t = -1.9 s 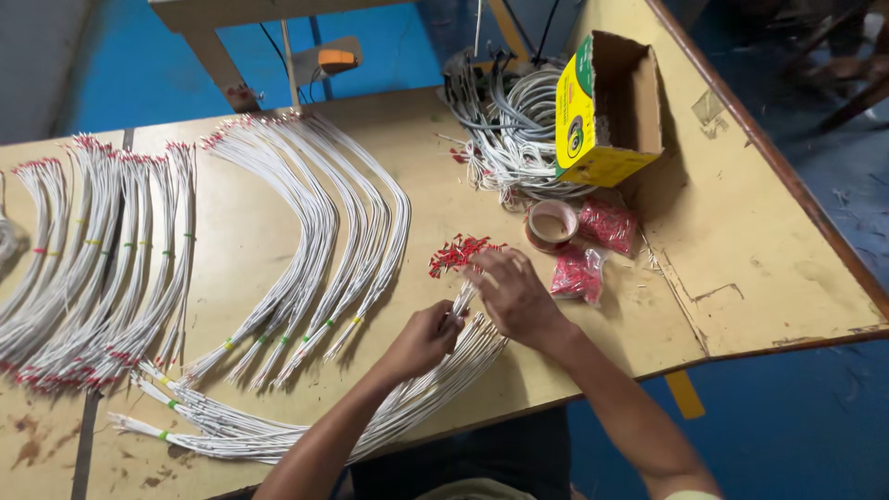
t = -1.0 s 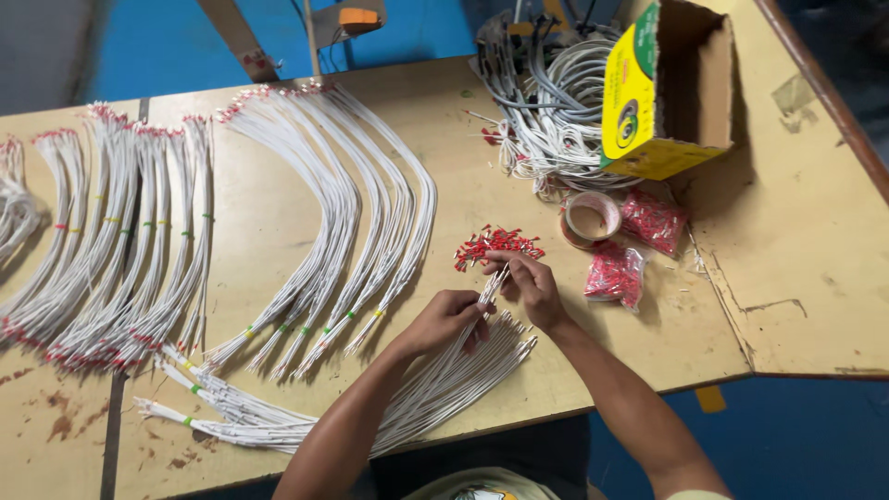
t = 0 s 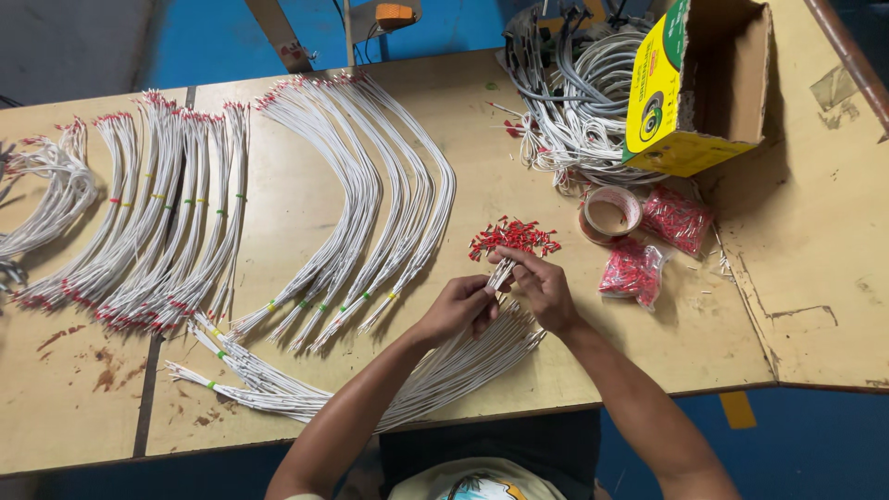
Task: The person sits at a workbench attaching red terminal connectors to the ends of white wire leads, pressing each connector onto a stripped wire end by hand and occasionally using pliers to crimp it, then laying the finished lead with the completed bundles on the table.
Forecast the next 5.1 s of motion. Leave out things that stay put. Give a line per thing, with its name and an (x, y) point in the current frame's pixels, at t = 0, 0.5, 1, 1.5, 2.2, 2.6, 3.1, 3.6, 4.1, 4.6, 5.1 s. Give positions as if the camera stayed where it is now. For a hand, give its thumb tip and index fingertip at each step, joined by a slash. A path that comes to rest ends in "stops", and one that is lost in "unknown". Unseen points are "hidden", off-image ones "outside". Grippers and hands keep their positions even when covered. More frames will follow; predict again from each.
left hand: (493, 283)/(510, 291) (510, 267)/(526, 275) (509, 267)/(525, 288) (507, 282)/(520, 300) (500, 282)/(503, 298) (499, 286)/(501, 299) (495, 293)/(493, 307) (493, 291)/(497, 306) (499, 296)/(491, 310) (495, 292)/(490, 308) (486, 291)/(487, 304)
right hand: (515, 266)/(497, 246) (522, 271)/(513, 242) (556, 252)/(537, 235) (548, 258)/(522, 241) (502, 264)/(503, 265) (503, 264)/(502, 272) (525, 252)/(509, 267) (508, 264)/(506, 276) (506, 270)/(506, 275) (502, 269)/(501, 275) (496, 269)/(498, 277)

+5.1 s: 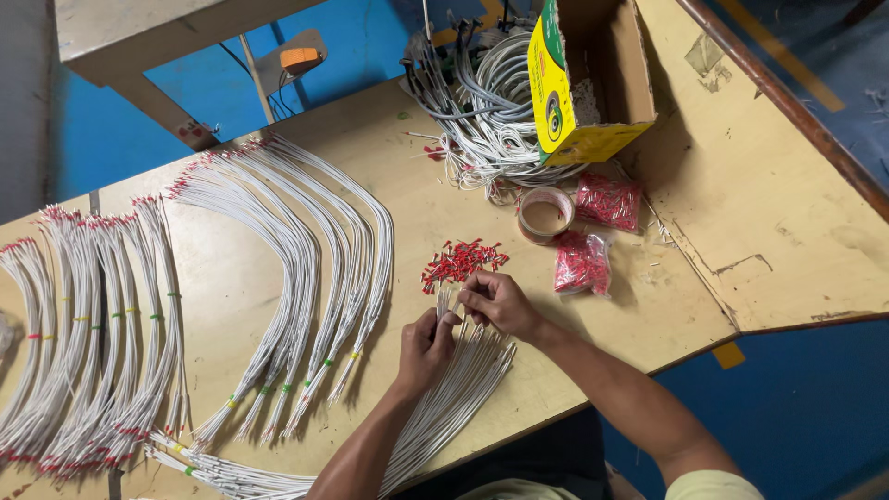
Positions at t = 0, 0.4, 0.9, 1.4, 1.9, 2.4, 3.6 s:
right hand: (457, 292)/(461, 299) (461, 290)/(464, 298) (465, 292)/(468, 299) (471, 291)/(476, 299) (507, 244)/(507, 254) (477, 294)/(478, 298) (488, 261)/(494, 287)

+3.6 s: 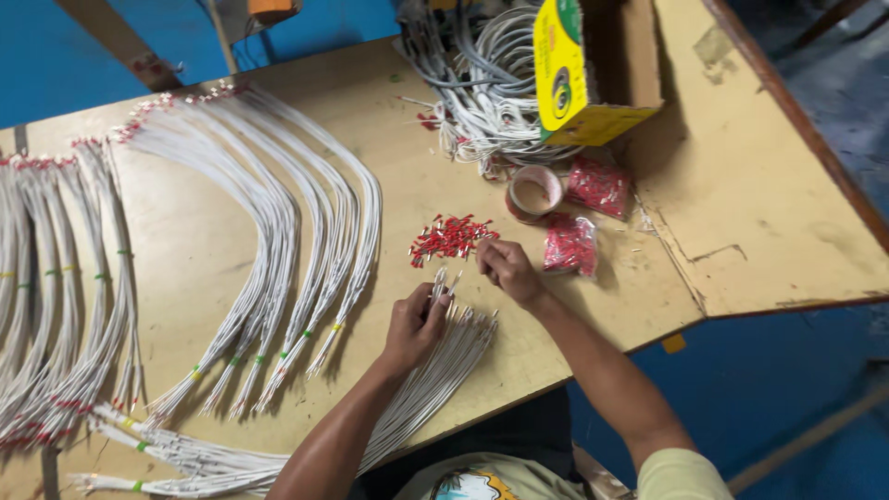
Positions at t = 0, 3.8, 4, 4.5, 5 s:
bundle of white wires with bare ends: (392, 419) (416, 413) (390, 423) (385, 415) (392, 417)
blue-handled pliers: hidden hidden (567, 131) (549, 328) (518, 276)
left hand: (446, 295)/(445, 307) (466, 320)/(457, 304) (461, 297)/(458, 292) (459, 287)/(458, 287) (467, 304)/(470, 304)
right hand: (475, 239)/(479, 266) outside (577, 144)/(556, 116) (540, 336)/(533, 311) (494, 280)/(488, 278)

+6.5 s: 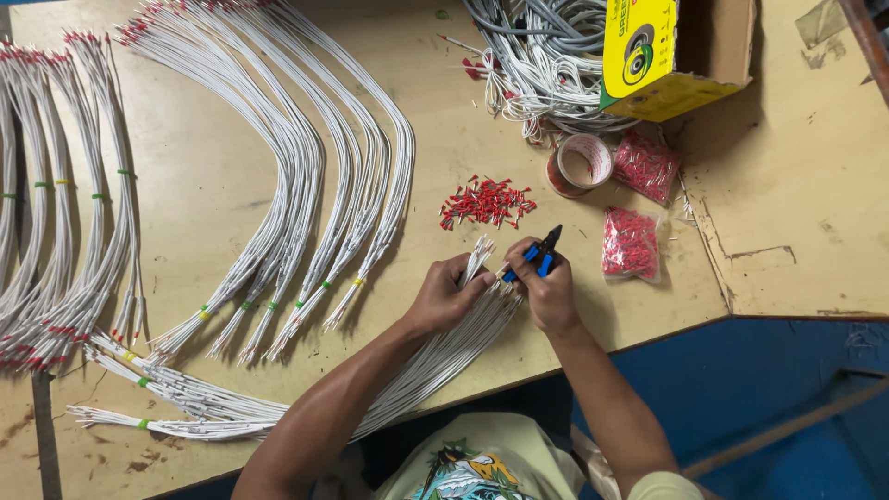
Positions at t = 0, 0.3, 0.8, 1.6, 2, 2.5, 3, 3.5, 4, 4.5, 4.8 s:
blue-handled pliers: (536, 256) (647, 235) (558, 279) (568, 280) (568, 278) (555, 282) (543, 302) stops
left hand: (492, 277)/(482, 285) (490, 281)/(483, 288) (496, 293)/(495, 295) (498, 289)/(496, 280) (491, 276)/(484, 248) (518, 299)/(517, 297) (511, 294)/(517, 293) (510, 298)/(519, 292) (513, 302)/(521, 300) (513, 302)/(519, 300) (516, 305)/(514, 297)
right hand: (511, 254)/(511, 262) (617, 217)/(607, 227) (534, 278)/(529, 277) (542, 280)/(539, 281) (538, 279)/(538, 281) (534, 282)/(530, 283) (530, 305)/(531, 291) (530, 306)/(532, 291) (527, 309)/(531, 289) (532, 311)/(536, 296) (536, 308)/(539, 293)

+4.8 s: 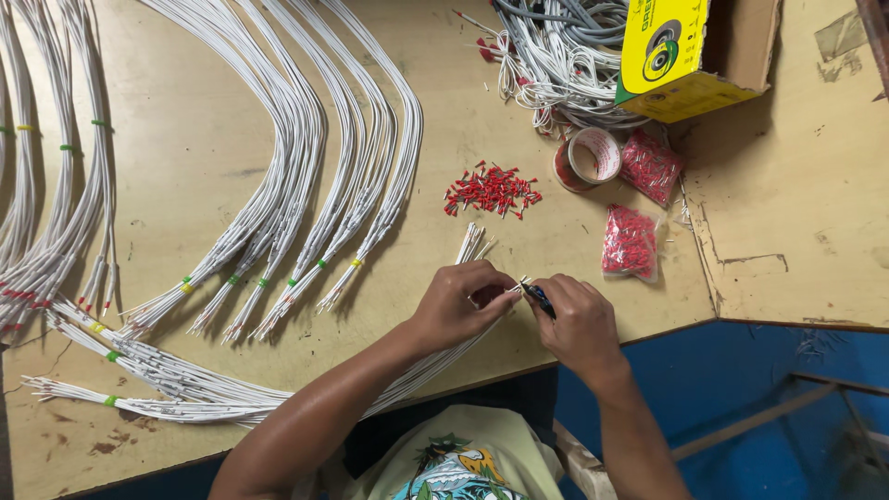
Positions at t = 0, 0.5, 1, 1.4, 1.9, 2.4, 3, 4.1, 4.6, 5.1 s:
blue-handled pliers: (539, 297) (536, 297) (535, 296) (526, 294) (518, 289) (519, 307) stops
left hand: (515, 297)/(513, 288) (512, 291)/(513, 290) (510, 293)/(513, 302) (501, 291)/(505, 305) (498, 283)/(501, 299) (508, 310)/(478, 312) (509, 312)/(471, 322) (503, 314)/(475, 318) (498, 311)/(468, 317) (492, 304)/(462, 310)
right hand: (531, 301)/(536, 286) (527, 298)/(532, 284) (529, 298)/(531, 279) (520, 293)/(526, 271) (512, 286)/(517, 271) (510, 315)/(510, 300) (507, 318)/(506, 310) (515, 319)/(507, 292) (508, 320)/(504, 304) (512, 307)/(493, 304)

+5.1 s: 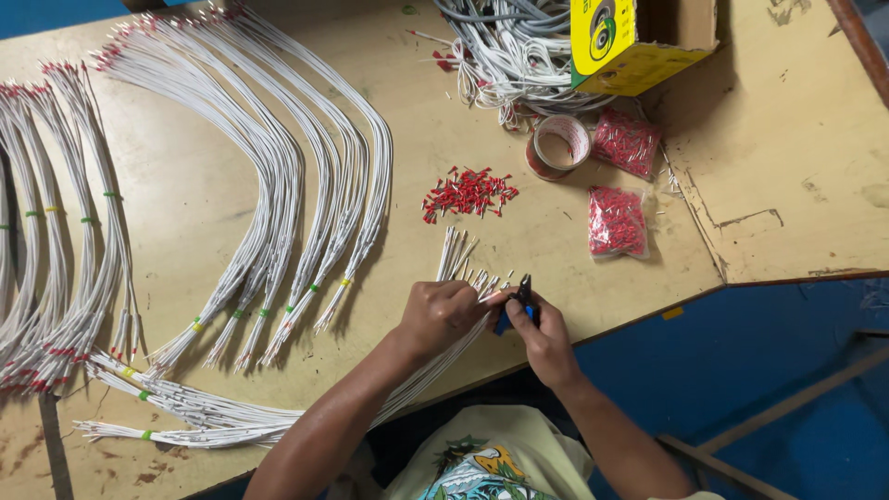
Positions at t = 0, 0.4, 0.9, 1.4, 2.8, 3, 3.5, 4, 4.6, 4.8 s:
bundle of white wires with bare ends: (404, 393) (403, 388) (397, 381) (394, 389) (366, 405) (369, 402) (354, 408) (343, 421) (329, 423) (315, 425)
blue-handled pliers: (518, 306) (644, 232) (660, 221) (664, 234) stops
left hand: (489, 302)/(459, 313) (493, 297)/(477, 283) (468, 276)/(431, 271) (444, 288)/(428, 280) (214, 455)/(213, 418) (226, 443)/(229, 417) (199, 450)/(197, 431) (171, 471)/(175, 441) (432, 362)/(414, 313) (445, 335)/(441, 319)
right hand: (510, 303)/(492, 303) (624, 231)/(639, 210) (648, 221)/(681, 193) (497, 324)/(492, 306) (462, 343)/(442, 324) (431, 367)/(409, 341) (408, 394)/(370, 356) (424, 355)/(412, 348) (437, 325)/(430, 313) (478, 292)/(450, 270)

